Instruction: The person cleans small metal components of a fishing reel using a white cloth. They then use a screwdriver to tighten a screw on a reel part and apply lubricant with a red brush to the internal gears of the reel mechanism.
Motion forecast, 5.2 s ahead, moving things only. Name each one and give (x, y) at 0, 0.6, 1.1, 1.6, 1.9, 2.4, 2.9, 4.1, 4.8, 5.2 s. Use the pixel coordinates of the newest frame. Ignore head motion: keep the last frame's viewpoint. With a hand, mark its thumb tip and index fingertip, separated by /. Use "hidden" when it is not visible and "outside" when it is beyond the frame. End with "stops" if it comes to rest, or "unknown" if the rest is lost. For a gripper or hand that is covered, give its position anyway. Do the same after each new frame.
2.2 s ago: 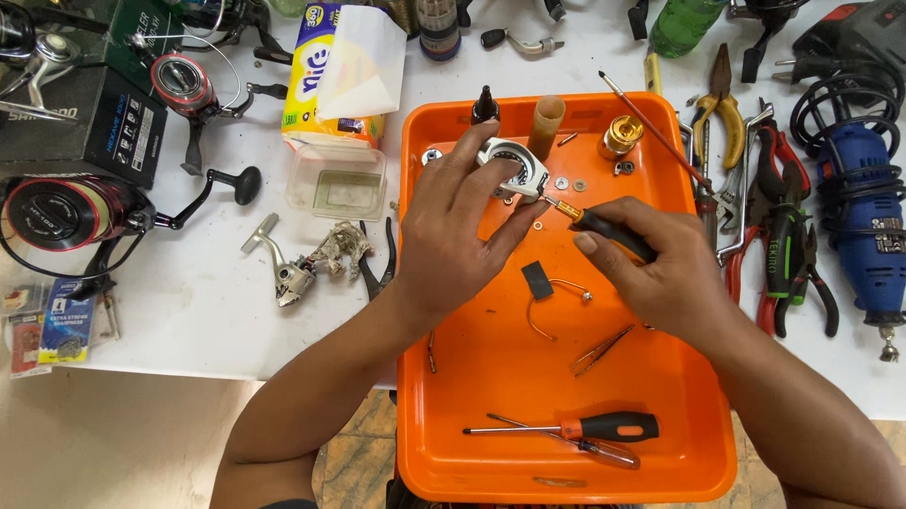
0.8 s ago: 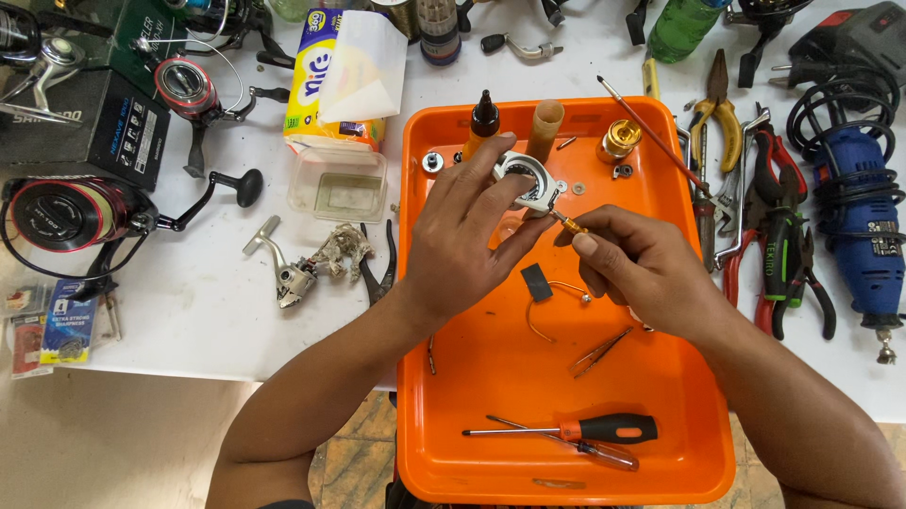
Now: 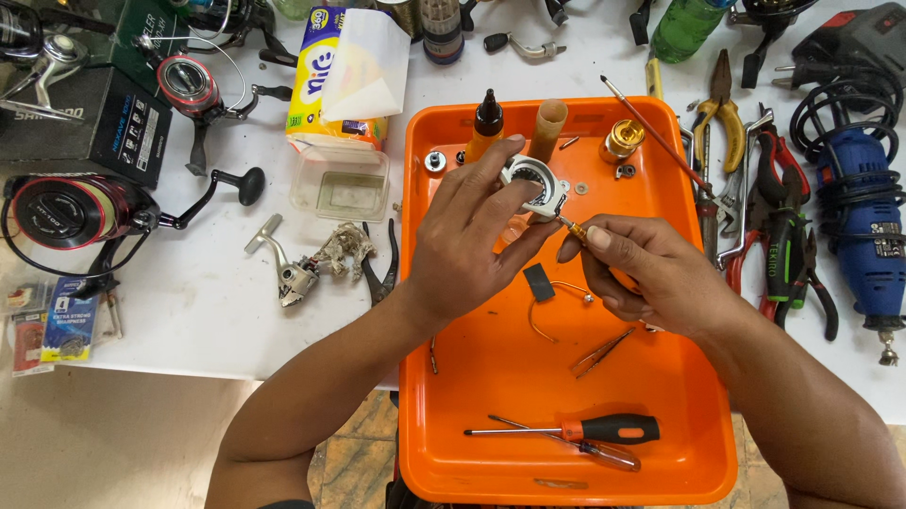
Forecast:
silver reel rotor: (534, 188) (523, 194) (557, 219) (542, 215) (550, 221) (563, 212) (582, 236) hidden hidden (586, 249)
small black and orange screwdriver: (580, 233) (605, 218) hidden hidden hidden hidden hidden hidden (611, 217) (611, 217)
left hand: (559, 217)/(535, 190) (530, 213)/(537, 140) (557, 240)/(559, 192) (529, 214)/(539, 186) (527, 211)/(559, 182) (537, 215)/(554, 169) (569, 256)/(557, 170) (442, 137)/(431, 165) (329, 83)/(328, 122) (253, 73)/(270, 98)
right hand: (595, 231)/(563, 260) (594, 231)/(594, 209) (594, 216)/(591, 196) (579, 248)/(596, 208) (579, 248)/(587, 222) (598, 228)/(599, 204) (571, 260)/(573, 214) (553, 213)/(572, 229) (551, 214)/(574, 233) (550, 214)/(555, 207)

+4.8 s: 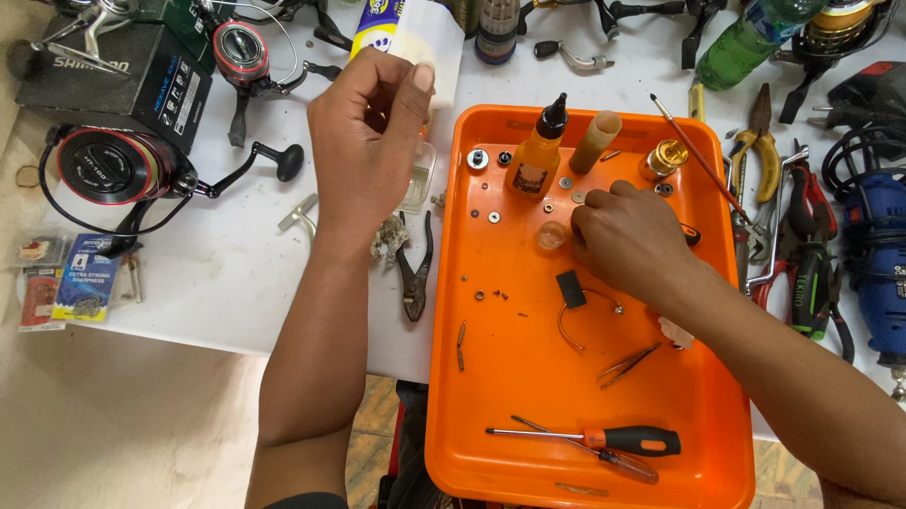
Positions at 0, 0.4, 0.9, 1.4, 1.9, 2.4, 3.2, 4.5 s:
silver reel body with shaft: (303, 219) (303, 219) (303, 219) (324, 262) (282, 247) (556, 235) (581, 204) (555, 192)
red paintbrush: (701, 160) (701, 160) (701, 160) (701, 160) (701, 160) (701, 160) (701, 160) (843, 76)
left hand: (426, 67)/(413, 106) (356, 47)/(361, 75) (364, 237)/(328, 190) (343, 268)/(330, 242) (307, 246)/(267, 217) (550, 259)/(542, 184) (565, 233)/(568, 174) (553, 220)/(552, 169)
right hand: (587, 224)/(609, 245) (594, 223)/(598, 217) (626, 238)/(623, 229) (620, 250)/(616, 242) (564, 274)/(570, 264) (539, 294)/(537, 288) (577, 252)/(578, 241) (783, 87)/(747, 95)

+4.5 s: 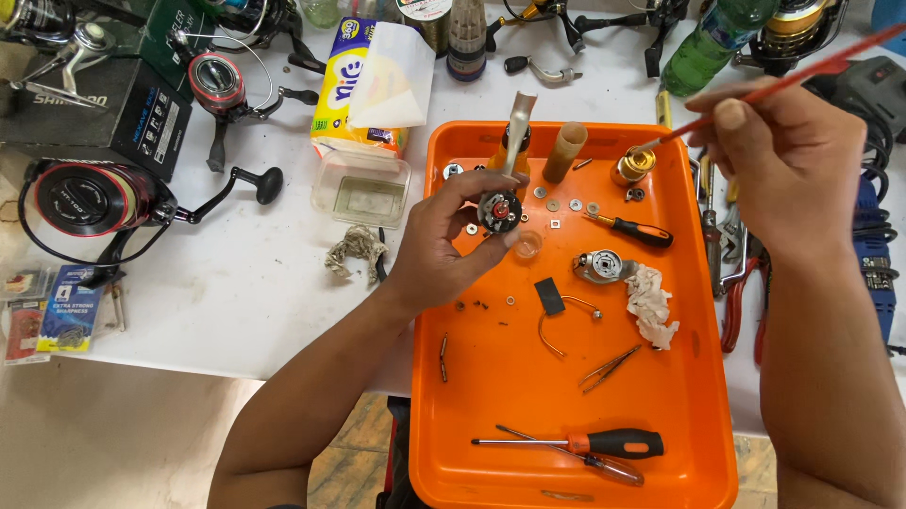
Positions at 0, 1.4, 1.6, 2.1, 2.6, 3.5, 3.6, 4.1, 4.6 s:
silver reel body with shaft: (498, 211) (505, 213) (513, 224) (522, 239) (522, 240) (514, 227) stops
red paintbrush: (779, 85) (716, 50) (754, 106) (731, 220) (730, 233) (730, 312) (697, 341) (645, 342) (636, 344)
left hand: (518, 233)/(512, 184) (519, 234)/(514, 189) (527, 242)/(524, 198) (528, 258)/(531, 216) (536, 258)/(533, 218) (522, 234)/(526, 202) (528, 232)/(522, 201) (527, 230)/(521, 199) (522, 226)/(520, 198)
right hand: (725, 97)/(695, 105) (702, 41)/(673, 58) (740, 102)/(720, 115) (681, 233)/(659, 218) (667, 245)/(649, 227) (710, 314)/(698, 285) (639, 323)/(631, 286) (592, 312)/(590, 283) (584, 315)/(582, 290)

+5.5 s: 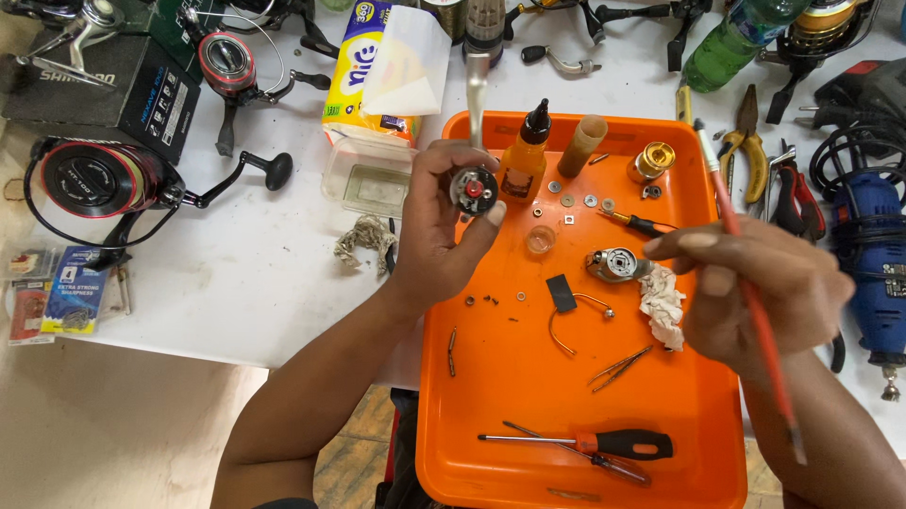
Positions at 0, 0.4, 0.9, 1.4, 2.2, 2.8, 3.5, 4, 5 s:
silver reel body with shaft: (474, 189) (450, 200) (447, 201) (445, 200) (452, 201) (455, 203) (453, 202) (478, 211) (502, 226)
red paintbrush: (746, 283) (564, 287) (534, 284) (536, 284) (538, 283) (540, 278) (522, 276) (617, 237) (619, 230)
small metal washer: (521, 296) (521, 296) hidden hidden hidden (509, 289) (526, 281) (544, 273) (545, 264)
left hand: (496, 206)/(480, 161) (475, 199)/(461, 164) (477, 203)/(475, 159) (474, 203)/(469, 156) (482, 202)/(480, 162) (483, 206)/(485, 165) (484, 204)/(482, 163) (502, 226)/(508, 174) (528, 275)/(530, 196)
right hand: (719, 271)/(683, 246) (555, 293)/(537, 290) (538, 291)/(538, 296) (534, 294)/(538, 296) (538, 297)/(542, 298) (532, 294)/(530, 285) (527, 284)/(526, 289) (557, 279)/(551, 265) (553, 258)/(550, 257)

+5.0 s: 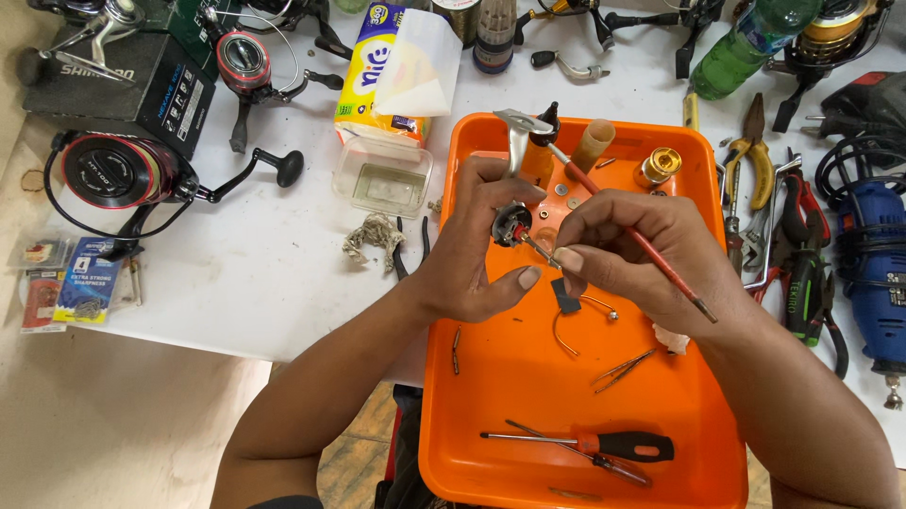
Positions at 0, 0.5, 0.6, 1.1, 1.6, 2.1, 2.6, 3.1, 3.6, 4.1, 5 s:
silver reel body with shaft: (511, 223) (507, 223) (507, 223) (515, 226) (523, 231) (521, 232) (522, 233) (522, 233) (520, 236) (517, 235) (504, 196)
red paintbrush: (627, 229) (626, 232) (626, 232) (626, 230) (616, 227) (612, 227) (611, 225) (610, 222) (609, 220) (613, 211) (741, 245)
small metal washer: (553, 262) (549, 261) (548, 261) (548, 255) (539, 248) (538, 249) (537, 247) (535, 247) (533, 249) hidden hidden
left hand: (536, 272)/(539, 194) (546, 268)/(536, 193) (552, 262)/(534, 195) (543, 261)/(542, 196) (533, 262)/(548, 208) (529, 255)/(548, 209) (532, 253)/(550, 210) (532, 252)/(549, 212) (528, 252)/(548, 216) (524, 248)/(550, 215) (493, 199)/(537, 169)
right hand: (561, 256)/(558, 254) (555, 252)/(554, 260) (554, 253)/(556, 260) (553, 248)/(560, 255) (544, 246)/(551, 245) (542, 252)/(549, 248) (541, 250)/(546, 245) (539, 250)/(549, 243) (539, 252)/(549, 247) (540, 245)/(562, 242) (660, 226)/(628, 211)

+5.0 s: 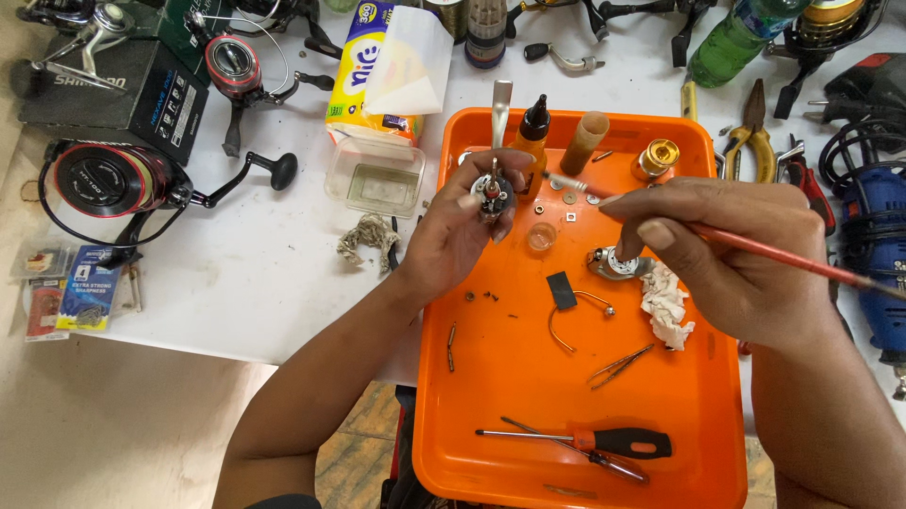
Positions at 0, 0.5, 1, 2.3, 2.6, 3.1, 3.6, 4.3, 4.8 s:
silver reel body with shaft: (491, 194) (500, 205) (507, 216) (509, 230) (510, 230) (520, 246) (519, 253) (513, 205) (510, 202)
red paintbrush: (729, 239) (686, 246) (704, 235) (709, 221) (706, 233) (715, 220) (713, 221) (702, 289) (681, 281)
left hand: (479, 198)/(525, 165) (507, 243)/(533, 176) (512, 249)/(541, 189) (508, 263)/(553, 210) (504, 264)/(558, 208) (499, 273)/(570, 229) (499, 277)/(575, 236) (536, 233)/(536, 156) (530, 231)/(532, 154)
right hand: (647, 221)/(615, 206) (617, 237)/(589, 220) (629, 228)/(597, 211) (643, 210)/(611, 221) (641, 219)/(618, 224) (651, 224)/(633, 218) (651, 230)/(632, 230) (646, 272)/(623, 246) (627, 253)/(607, 241)

